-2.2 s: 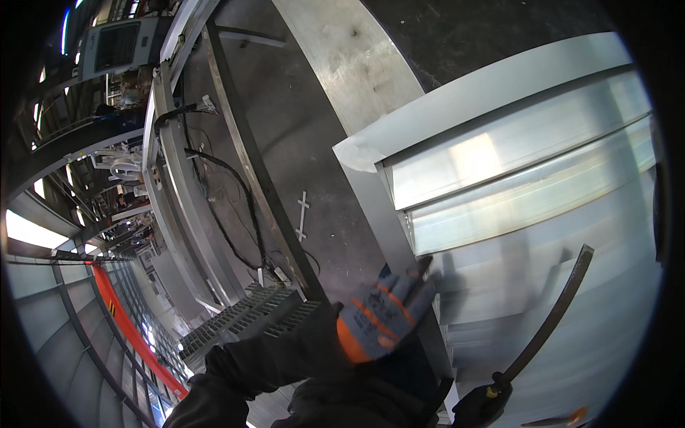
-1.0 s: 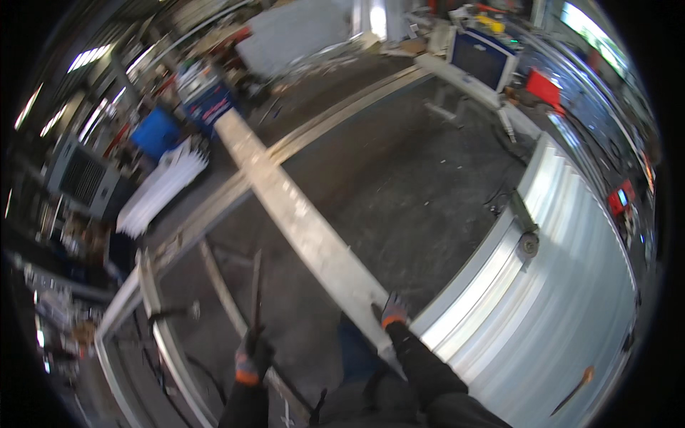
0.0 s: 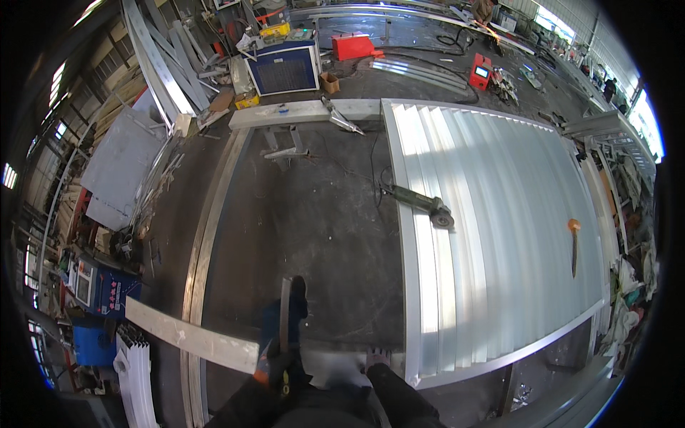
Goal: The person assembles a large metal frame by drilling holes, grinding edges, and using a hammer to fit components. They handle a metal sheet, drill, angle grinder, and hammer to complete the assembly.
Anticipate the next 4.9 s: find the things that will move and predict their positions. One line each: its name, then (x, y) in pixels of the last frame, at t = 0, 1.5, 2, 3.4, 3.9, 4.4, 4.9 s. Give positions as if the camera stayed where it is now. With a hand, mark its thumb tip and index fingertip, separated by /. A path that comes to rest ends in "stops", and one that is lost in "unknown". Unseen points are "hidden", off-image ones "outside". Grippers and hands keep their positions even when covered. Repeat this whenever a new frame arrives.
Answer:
flat metal file with yellow-black handle: (285, 330) (231, 193) (230, 117) (250, 102) (249, 118) hidden hidden
left hand: (295, 352)/(295, 345) (229, 209)/(230, 206) (225, 124)/(226, 120) (258, 91)/(255, 94) (260, 110)/(255, 112) (251, 119)/(249, 123) (265, 132)/(265, 134)
right hand: (360, 368)/(370, 349) (344, 175)/(344, 172) (328, 118)/(329, 115) (326, 125)/(327, 125) (323, 123)/(324, 122) (308, 123)/(313, 123) (391, 197)/(398, 204)

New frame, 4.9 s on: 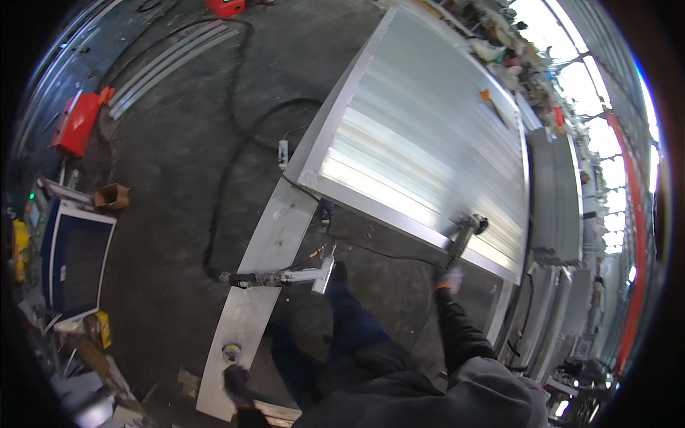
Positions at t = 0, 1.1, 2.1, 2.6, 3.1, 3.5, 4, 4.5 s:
green angle grinder: (464, 235) (511, 23) hidden hidden hidden hidden hidden hidden
orange-headed mallet: (491, 105) (491, 105) (491, 105) (491, 105) (491, 105) (491, 105) (482, 111) (466, 150)
left hand: (238, 369)/(237, 367) (444, 188)/(399, 107) (246, 159)/(239, 157) (234, 234)/(227, 229) (353, 162)/(345, 147) (423, 149)/(419, 136) (425, 151)/(421, 134) (432, 135)/(432, 137)
right hand: (443, 258)/(446, 253) (512, 21)/outside (316, 164)/(311, 177) (417, 234)/(417, 240) (458, 197)/(455, 200) (472, 107)/(478, 103) (477, 105)/(476, 103) (474, 175)/(473, 170)

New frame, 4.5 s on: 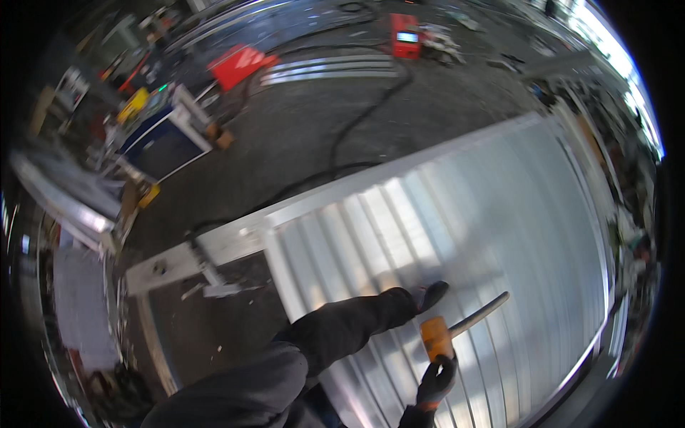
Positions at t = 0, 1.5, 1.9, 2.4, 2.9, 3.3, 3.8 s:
large aluminium louver panel: (466, 267) (466, 267) (475, 311) (477, 317) (478, 315) (511, 265) (587, 192)
left hand: (442, 284)/(448, 288) (293, 284)/(311, 291) (311, 287)/(321, 283) (304, 324)/(313, 289) (308, 291)/(317, 286) (326, 173)/(342, 188) unknown
right hand: (436, 363)/(440, 356) outside outside outside outside (396, 421)/(392, 405) (424, 403)/(435, 368)

